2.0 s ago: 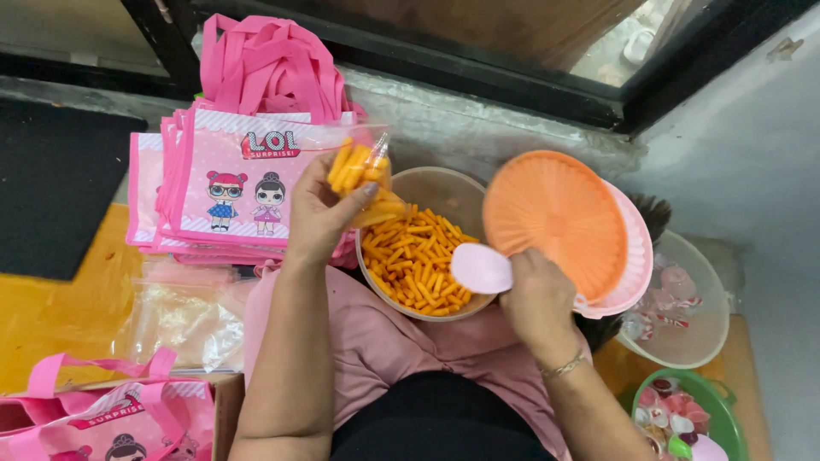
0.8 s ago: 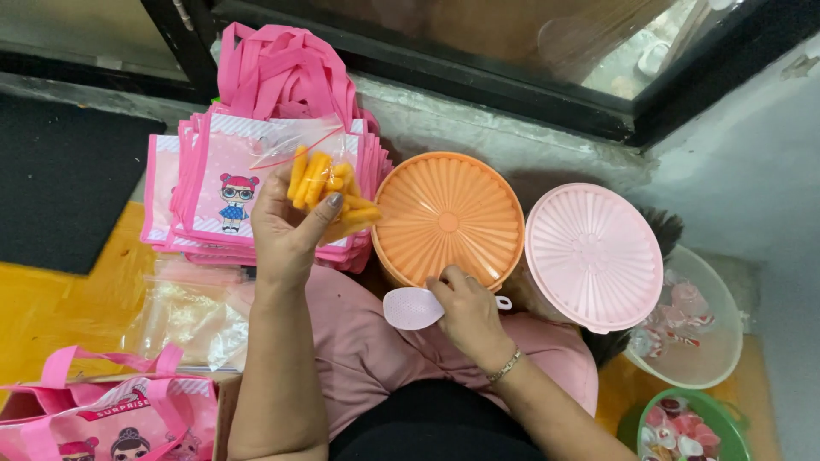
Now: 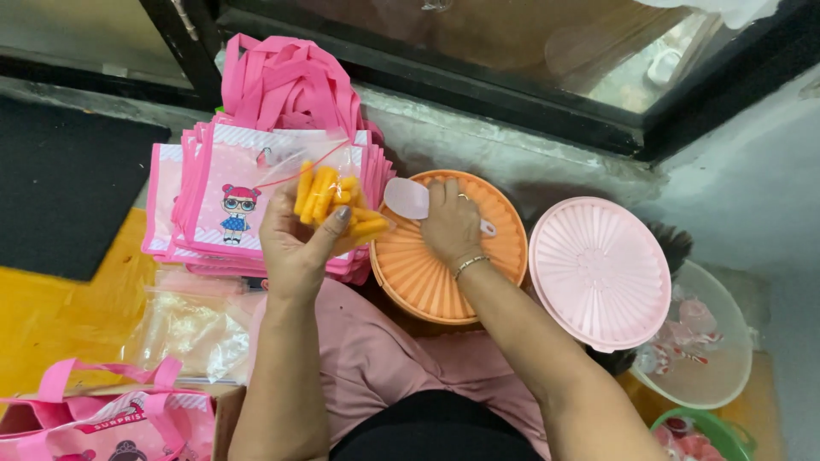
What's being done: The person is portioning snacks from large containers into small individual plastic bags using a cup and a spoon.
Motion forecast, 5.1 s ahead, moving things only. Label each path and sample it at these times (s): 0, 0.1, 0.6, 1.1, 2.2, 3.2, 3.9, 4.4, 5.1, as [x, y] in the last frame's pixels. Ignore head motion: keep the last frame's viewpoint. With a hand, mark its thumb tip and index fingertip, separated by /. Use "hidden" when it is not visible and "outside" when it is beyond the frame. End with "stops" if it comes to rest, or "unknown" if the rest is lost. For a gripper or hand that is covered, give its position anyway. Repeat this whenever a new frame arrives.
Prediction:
clear bag of orange snack sticks: [328, 196] [334, 196] [415, 220] [449, 248] [458, 243] [463, 251] [454, 257] [451, 265] [451, 267]
pale pink plastic spoon: [420, 204] [423, 201] [501, 248] [496, 252] stops
left hand: [340, 208]/[313, 177] [348, 211]/[321, 180] [429, 240]/[412, 193] [464, 279]/[458, 224] [458, 264]/[455, 232] [474, 254]/[477, 226] [460, 242]/[458, 229] [469, 253]/[466, 239] [458, 252]/[456, 246]
right hand: [430, 211]/[434, 186] [435, 207]/[437, 184] [487, 261]/[502, 241] [474, 273]/[490, 204] [445, 277]/[455, 239] [462, 261]/[470, 226] [472, 247]/[472, 223] [468, 247]/[467, 244] [471, 251]/[473, 251]

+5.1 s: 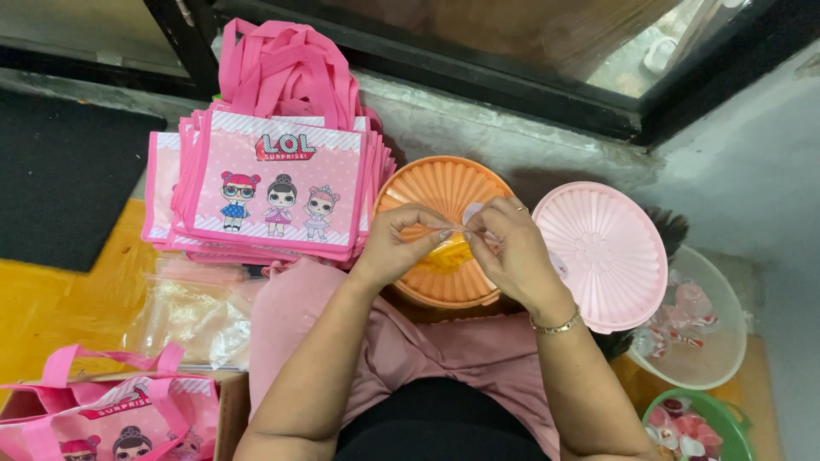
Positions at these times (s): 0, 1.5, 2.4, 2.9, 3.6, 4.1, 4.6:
right hand: [466, 235]/[468, 235] [479, 232]/[480, 227] [462, 233]/[463, 233] [470, 234]/[473, 238] [456, 233]/[458, 231] [450, 233]/[452, 233] [451, 234]/[452, 235]

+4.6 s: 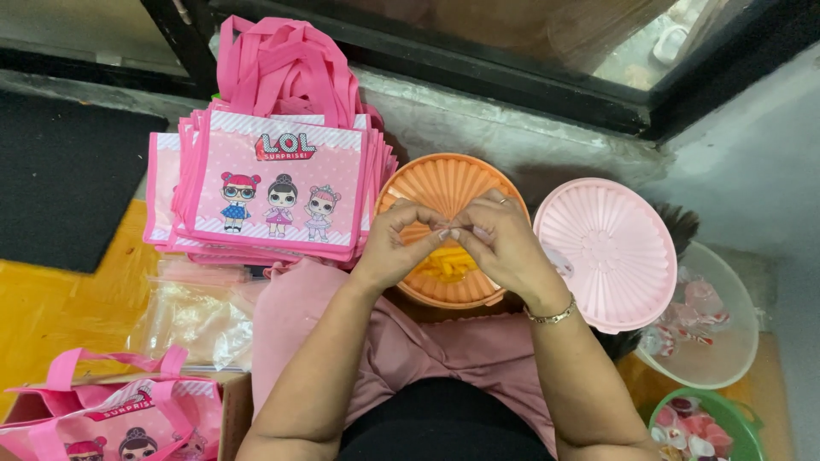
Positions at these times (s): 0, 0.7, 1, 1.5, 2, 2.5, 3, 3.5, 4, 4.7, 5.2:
clear bag of orange snack sticks: [448, 259] [447, 253] [443, 250] [442, 247] [437, 238] [438, 248] [434, 245] [433, 237] [431, 221] [421, 216] [416, 208]
left hand: [449, 235]/[446, 226] [446, 233]/[441, 233] [439, 228]/[434, 225] [443, 229]/[437, 223] [422, 210]/[424, 216] [453, 246]/[442, 201] [459, 258]/[454, 243] [430, 215]/[431, 203] [414, 203]/[420, 211] [384, 193]/[382, 207] [352, 193]/[315, 175]
right hand: [452, 234]/[453, 235] [459, 236]/[460, 236] [461, 236]/[465, 238] [464, 236]/[469, 237] [475, 232]/[481, 237] [453, 238]/[454, 240] [439, 224]/[446, 225] [454, 227]/[453, 218] [457, 188]/[451, 193] [425, 165]/[422, 178] [436, 179]/[445, 160]

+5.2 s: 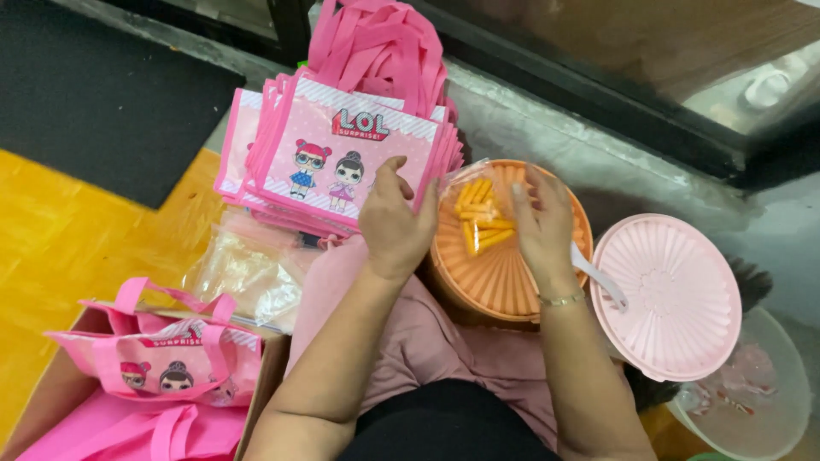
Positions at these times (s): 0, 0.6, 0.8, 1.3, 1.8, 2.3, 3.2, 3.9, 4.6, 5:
pale pink plastic spoon: [584, 265] [584, 265] [584, 265] [584, 265] [584, 265] [584, 265] [584, 265] [578, 257] [648, 372] [774, 373]
clear zip bag for macaroni snacks: hidden hidden [258, 243] [269, 229] [504, 319] [500, 344] [528, 355] [534, 323] [516, 305] [503, 306]
pink ribbed lid: [665, 296] [665, 296] [665, 296] [665, 296] [665, 296] [665, 296] [665, 296] [665, 296] [668, 292] [751, 281]
left hand: [432, 185]/[402, 160] [245, 272]/[210, 265] [231, 253]/[211, 245] [272, 235]/[242, 239] [499, 335]/[509, 316] [525, 342]/[521, 335] [542, 379]/[538, 271] [556, 359]/[532, 267] [539, 334]/[514, 265] [531, 338]/[502, 271]
right hand: [516, 187]/[528, 169] [504, 294]/[487, 291] [505, 294]/[491, 292] [512, 294]/[503, 285] [537, 321]/[534, 327] [545, 323]/[544, 314] [559, 337]/[560, 338] [591, 274]/[595, 256] [649, 387]/[654, 365] [759, 394]/[780, 395]

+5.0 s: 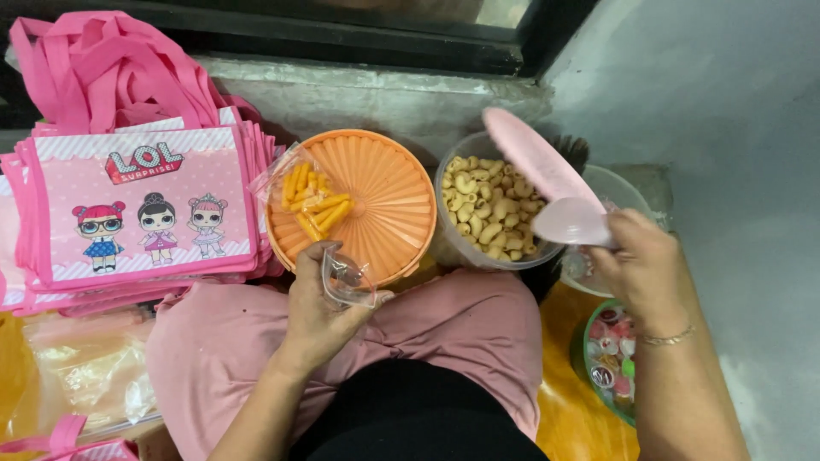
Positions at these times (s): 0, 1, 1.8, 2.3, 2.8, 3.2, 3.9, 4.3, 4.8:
pale pink plastic spoon: [591, 225] [596, 213] [521, 210] [511, 194] [602, 165] [575, 168] [555, 177] [573, 155] [510, 194]
clear zip bag for macaroni snacks: [347, 280] [412, 270] [419, 243] [463, 203] [523, 176] [535, 188] [526, 187] [515, 173] [481, 162]
pink ribbed lid: [538, 159] [601, 239] [632, 230] stops
left hand: [383, 297]/[335, 248] [445, 308]/[400, 232] [444, 274]/[402, 205] [481, 233]/[444, 170] [529, 203]/[511, 156] [548, 211]/[531, 161] [547, 207]/[515, 164] [536, 190]/[508, 150] [502, 161]/[471, 128]
right hand: [589, 247]/[601, 241] [608, 226]/[612, 216] [503, 212]/[501, 209] [518, 197]/[512, 194] [614, 162]/[604, 168] [580, 165]/[578, 165] [571, 171]/[572, 180] [580, 155]/[582, 159] [519, 196]/[512, 192]

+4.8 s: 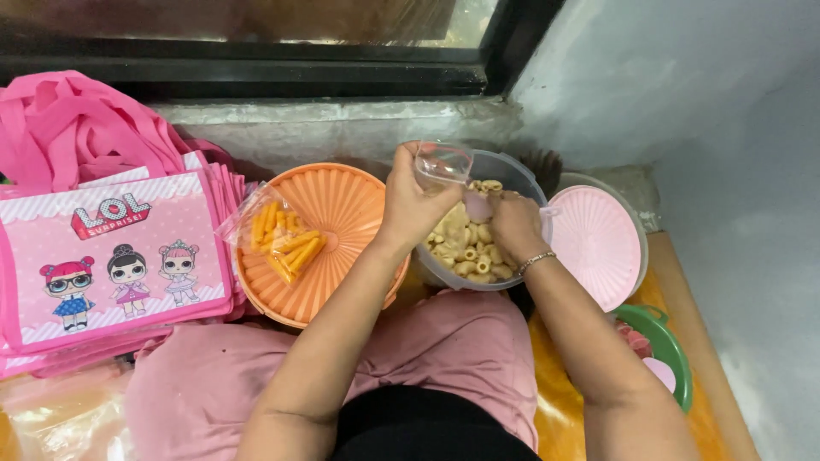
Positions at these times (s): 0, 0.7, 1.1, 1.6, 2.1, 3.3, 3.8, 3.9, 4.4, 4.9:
pale pink plastic spoon: [487, 206] [484, 211] [527, 202] [542, 162] [522, 152] [564, 175] [551, 174] [547, 176] [512, 228] [526, 209]
clear zip bag for macaroni snacks: [443, 186] [425, 185] [446, 185] [493, 197] [476, 196] [496, 195] [480, 187] [477, 188] [463, 236] [427, 213]
left hand: [463, 184]/[431, 152] [451, 182]/[411, 152] [464, 192]/[432, 153] [511, 215]/[487, 167] [495, 210]/[465, 168] [473, 223]/[474, 172] [469, 210]/[467, 176] [466, 210]/[464, 174] [484, 265]/[482, 213] [444, 228]/[431, 199]
right hand: [496, 208]/[489, 204] [492, 210]/[481, 205] [543, 201]/[528, 192] [557, 166]/[545, 154] [539, 167]/[526, 146] [550, 177]/[552, 174] [539, 177]/[541, 172] [536, 177]/[539, 173] [499, 235]/[496, 212] [533, 214]/[537, 212]

